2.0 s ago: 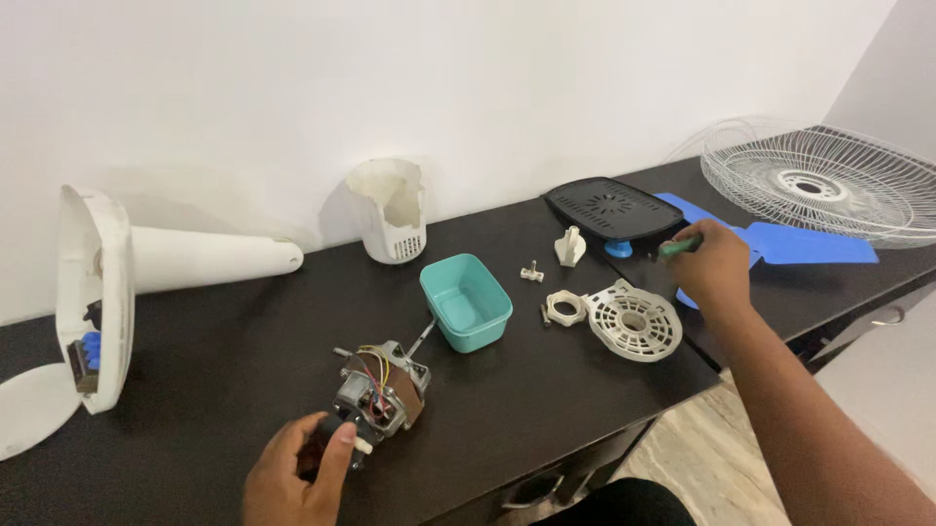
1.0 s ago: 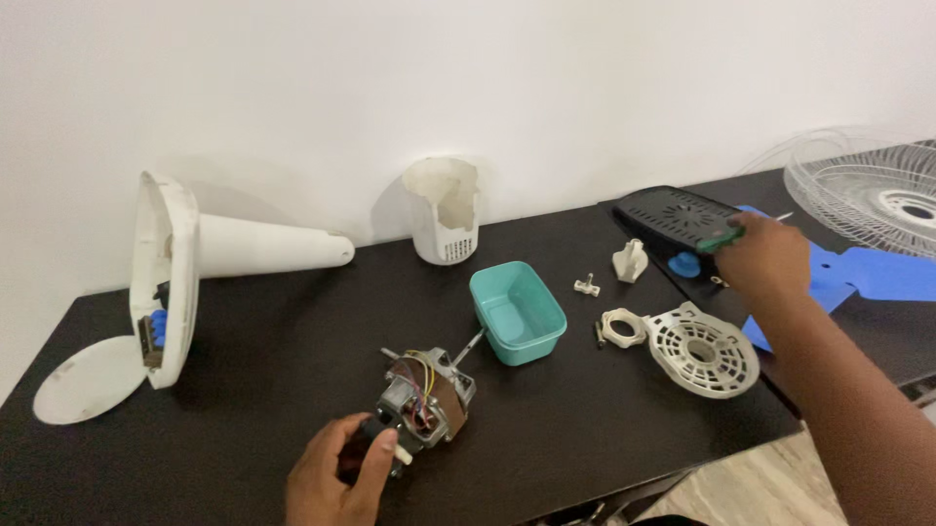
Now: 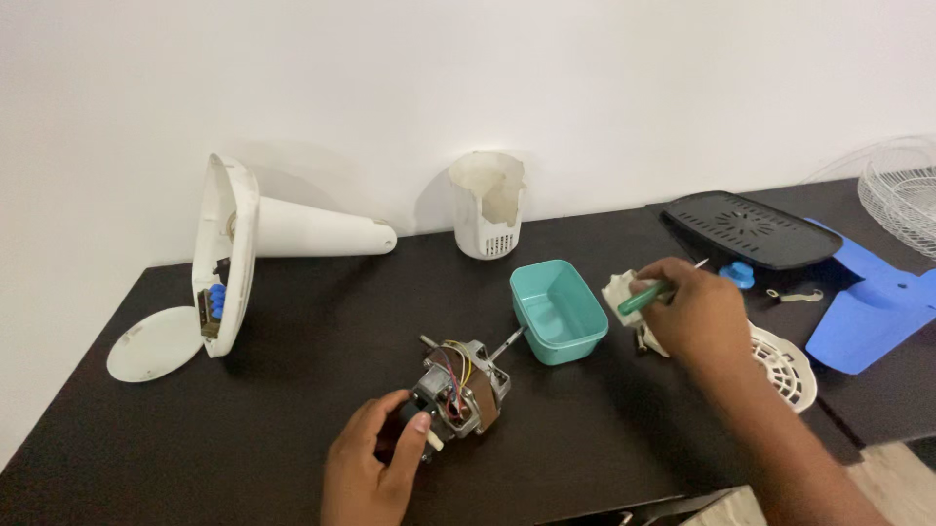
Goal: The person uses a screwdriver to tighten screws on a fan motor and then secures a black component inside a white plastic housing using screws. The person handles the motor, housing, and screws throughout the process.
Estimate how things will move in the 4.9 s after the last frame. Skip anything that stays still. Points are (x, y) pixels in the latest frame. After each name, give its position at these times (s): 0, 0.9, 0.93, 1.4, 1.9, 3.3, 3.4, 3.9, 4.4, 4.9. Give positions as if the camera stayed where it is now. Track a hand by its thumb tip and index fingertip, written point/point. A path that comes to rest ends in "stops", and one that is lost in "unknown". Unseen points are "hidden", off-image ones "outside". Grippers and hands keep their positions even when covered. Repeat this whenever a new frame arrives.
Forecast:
green-handled screwdriver: (654, 292) (583, 429) (585, 428) (597, 408) hidden hidden hidden (593, 414) (626, 408) (614, 393)
round white Supreme cap: (155, 343) (155, 343) (155, 343) (155, 343) (155, 343) (115, 334) (64, 329) (198, 310) (354, 361) (371, 360)
left hand: (420, 414)/(410, 396) (370, 402)/(368, 391) (373, 403)/(369, 390) (446, 436)/(393, 376) (317, 392)/(281, 334) (117, 357)/(111, 364) (68, 361)/(68, 370) (145, 323)/(183, 317) (292, 343)/(300, 344) (284, 355)/(224, 305)
right hand: (636, 288)/(645, 278) (532, 416)/(542, 401) (533, 417)/(543, 401) (559, 412)/(557, 388) (567, 389)/(573, 385) (559, 403)/(566, 387) (561, 403)/(565, 386) (555, 413)/(559, 394) (587, 400)/(580, 377) (621, 395)/(620, 353)

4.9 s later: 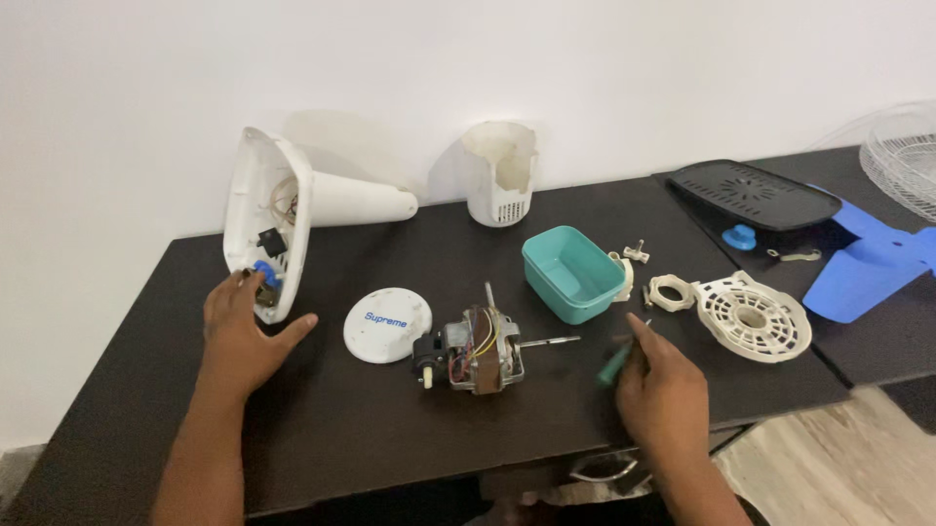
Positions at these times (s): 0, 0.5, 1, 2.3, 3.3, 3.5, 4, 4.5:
green-handled screwdriver: (620, 357) (584, 339) (609, 337) stops
metal fan motor: (472, 352) (472, 352) (475, 370) (607, 189) (611, 205) stops
white plastic fan base housing: (275, 219) (278, 213) (285, 219) (328, 223) (326, 241) (333, 238) (396, 259) (421, 274)
round white Supreme cap: (388, 324) (388, 324) (388, 324) (388, 324) (448, 294) (460, 289) hidden hidden
small black wired component: (272, 243) (272, 234) (284, 244) (324, 248) (322, 263) (329, 261) (395, 284) (421, 299)
left hand: (308, 320)/(249, 273) (290, 307)/(271, 284) (315, 307)/(304, 289) (375, 324)/(357, 299) (279, 295)/(266, 290) (297, 292)/(245, 265) (330, 326)/(307, 318) (286, 251)/(307, 236)
right hand: (631, 353)/(630, 314) (579, 359)/(590, 318) (477, 408)/(471, 320) (602, 225)/(625, 151) (453, 328)/(436, 294) (443, 305)/(457, 266) (451, 301)/(477, 246) (475, 291)/(500, 252)

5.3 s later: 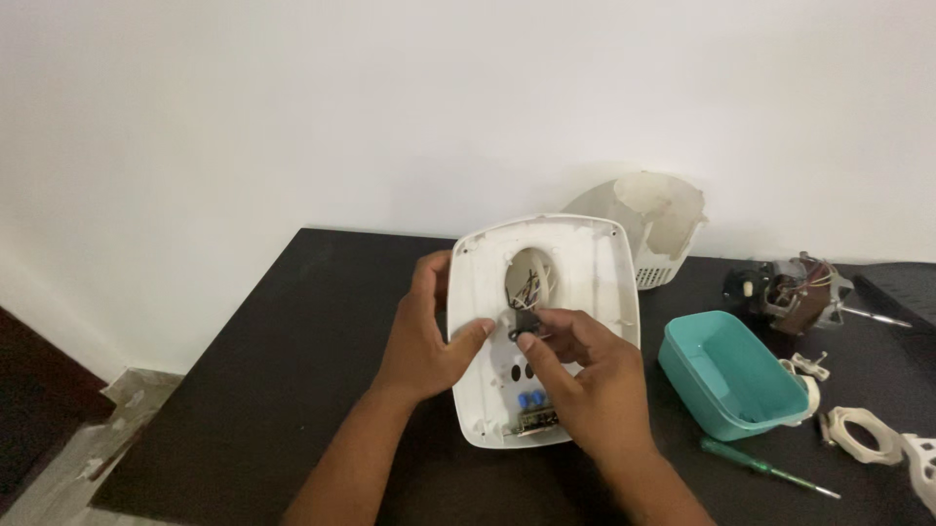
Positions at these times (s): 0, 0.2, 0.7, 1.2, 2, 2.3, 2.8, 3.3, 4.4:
left hand: (487, 325)/(460, 264) (501, 323)/(468, 278) (515, 331)/(523, 316) (515, 333)/(516, 312) (511, 333)/(510, 313) (518, 330)/(517, 311) (517, 327)/(517, 309) (519, 326)/(517, 307) (512, 326)/(511, 303)
right hand: (524, 341)/(537, 314) (525, 335)/(535, 313) (531, 330)/(543, 302) (529, 325)/(541, 314) (721, 347)/(715, 332) (739, 394)/(694, 356) (724, 376)/(690, 346) (707, 376)/(674, 341) (738, 341)/(754, 347)

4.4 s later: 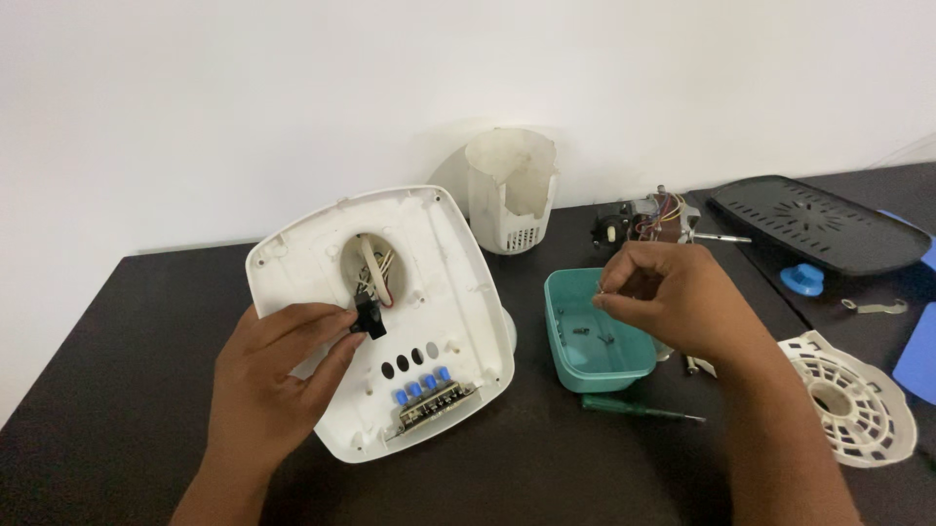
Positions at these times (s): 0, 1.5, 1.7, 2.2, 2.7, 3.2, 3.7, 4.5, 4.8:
right hand: (595, 301)/(611, 303) (587, 300)/(588, 288) (595, 311)/(583, 303) (590, 336)/(572, 316) (586, 342)/(580, 327) (584, 320)/(575, 313) (589, 288)/(574, 286) (603, 265)/(600, 242) (620, 236)/(607, 241)

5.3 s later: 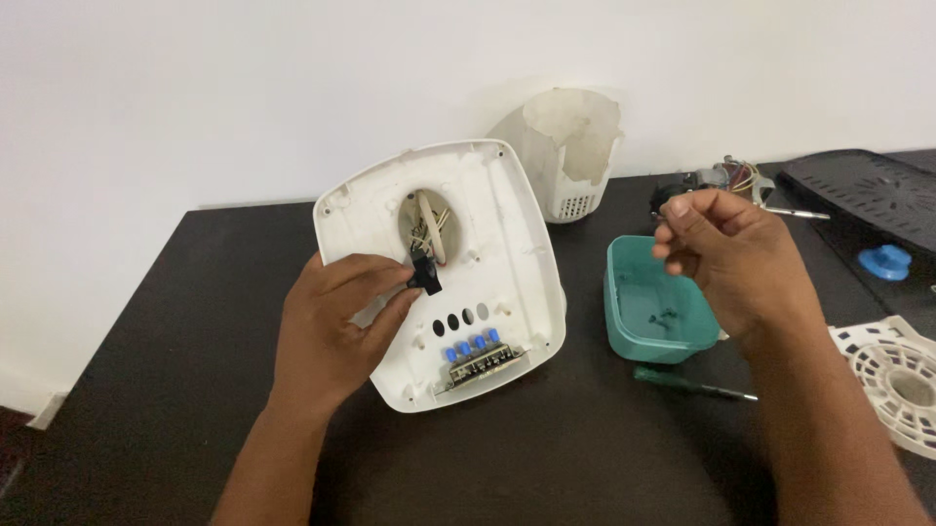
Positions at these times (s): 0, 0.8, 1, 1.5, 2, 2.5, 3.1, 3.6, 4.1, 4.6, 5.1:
teal plastic tub: (660, 300) (660, 300) (660, 300) (661, 295) (654, 290) (645, 292) (645, 296) (636, 319) (653, 313) stops
right hand: (674, 202)/(664, 217) (660, 213)/(660, 232) (635, 252)/(646, 250) (688, 293)/(702, 261) (642, 252)/(635, 240) (640, 261)/(627, 245) (640, 260)/(623, 240) (623, 286)/(599, 267) (617, 272)/(613, 260) (652, 337)/(670, 326) (680, 331)/(661, 294)

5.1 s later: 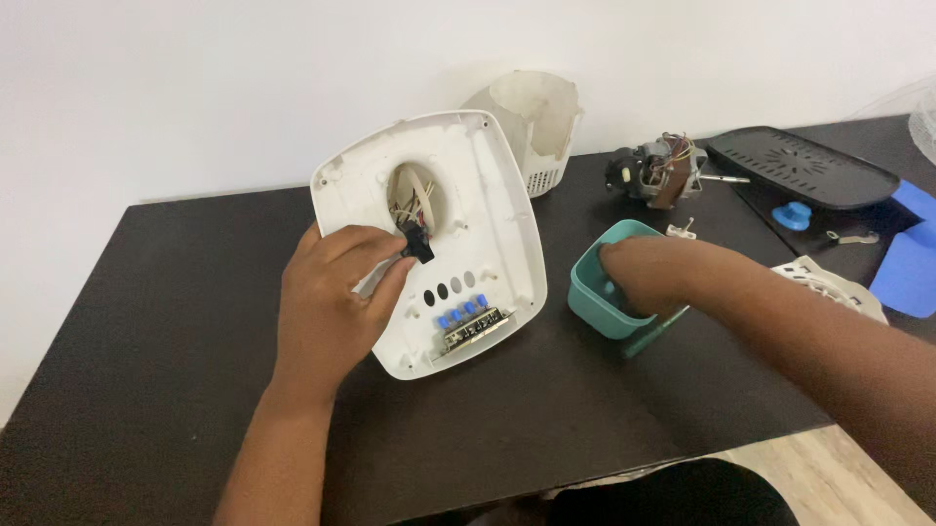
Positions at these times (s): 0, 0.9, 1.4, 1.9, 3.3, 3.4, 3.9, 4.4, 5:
white plastic fan base housing: (430, 243) (420, 250) (405, 247) (408, 243) (410, 240) (409, 241) (405, 241) stops
bunch of small metal screws: hidden (632, 264) (640, 268) (642, 262) (640, 260) (641, 261) (640, 254) (637, 260) (642, 242)
left hand: (411, 263)/(401, 246) (401, 269)/(392, 245) (389, 273)/(378, 252) (393, 269)/(385, 246) (393, 268)/(385, 242) (393, 266)/(385, 242) (389, 268)/(380, 245) stops
right hand: (640, 298)/(620, 268) (628, 273)/(630, 267) (639, 263)/(640, 263) (637, 247)/(632, 252) (648, 249)/(628, 249) (646, 241)/(630, 248) (648, 255)/(625, 244) (635, 259)/(626, 261) (642, 244)/(637, 245)

